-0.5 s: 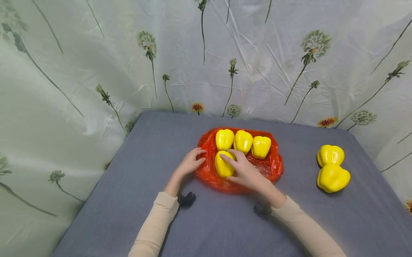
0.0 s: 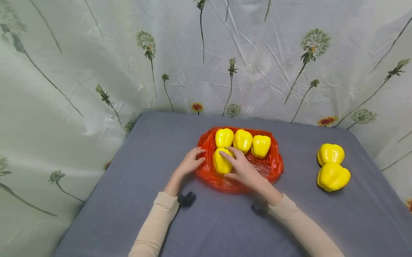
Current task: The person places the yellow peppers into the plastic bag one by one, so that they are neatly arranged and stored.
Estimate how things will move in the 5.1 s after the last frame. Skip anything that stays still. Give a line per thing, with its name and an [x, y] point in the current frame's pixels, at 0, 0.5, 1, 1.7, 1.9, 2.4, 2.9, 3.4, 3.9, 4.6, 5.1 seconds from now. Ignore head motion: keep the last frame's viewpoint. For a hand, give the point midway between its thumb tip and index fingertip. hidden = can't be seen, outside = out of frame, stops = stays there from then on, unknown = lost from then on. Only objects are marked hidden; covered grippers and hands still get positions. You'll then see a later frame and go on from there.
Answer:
yellow bell pepper: [333, 176] [333, 176] [333, 176] [333, 176] [333, 176] [333, 176] [332, 176] [331, 177] [331, 176] [323, 175] [308, 170]
right hand: [220, 165] [225, 165] [244, 164] [271, 163] [279, 163] [304, 165] [325, 166] [330, 170] [331, 174] [323, 173] [308, 169]

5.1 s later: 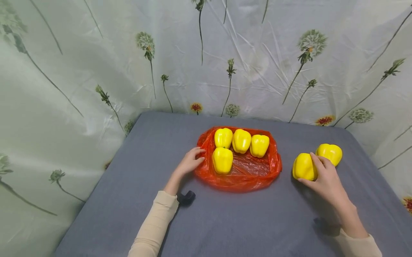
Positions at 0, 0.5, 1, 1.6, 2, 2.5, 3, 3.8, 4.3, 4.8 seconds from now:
yellow bell pepper: [306, 168] [293, 165] [281, 162] [267, 163] [260, 164] [251, 166] [244, 165] stops
right hand: [306, 167] [292, 165] [280, 162] [266, 163] [258, 165] [249, 167] [241, 166] [240, 164] [249, 166] [271, 160]

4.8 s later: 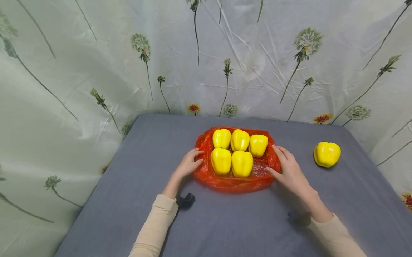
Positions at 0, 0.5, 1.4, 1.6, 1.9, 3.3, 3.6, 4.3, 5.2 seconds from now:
yellow bell pepper: [327, 154] [327, 154] [325, 155] [326, 154] [327, 154] [321, 154] [321, 154] [309, 151] [288, 156]
right hand: [269, 159] [294, 157] [327, 151] [332, 151] [337, 151] [326, 148] [324, 148] [314, 148] [293, 153]

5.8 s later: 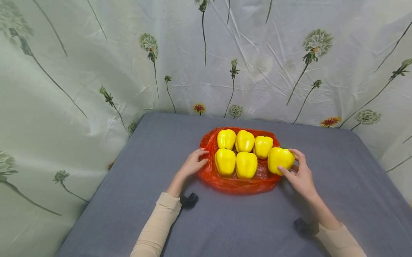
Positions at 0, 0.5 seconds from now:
yellow bell pepper: [281, 161] [270, 168]
right hand: [284, 159] [272, 166]

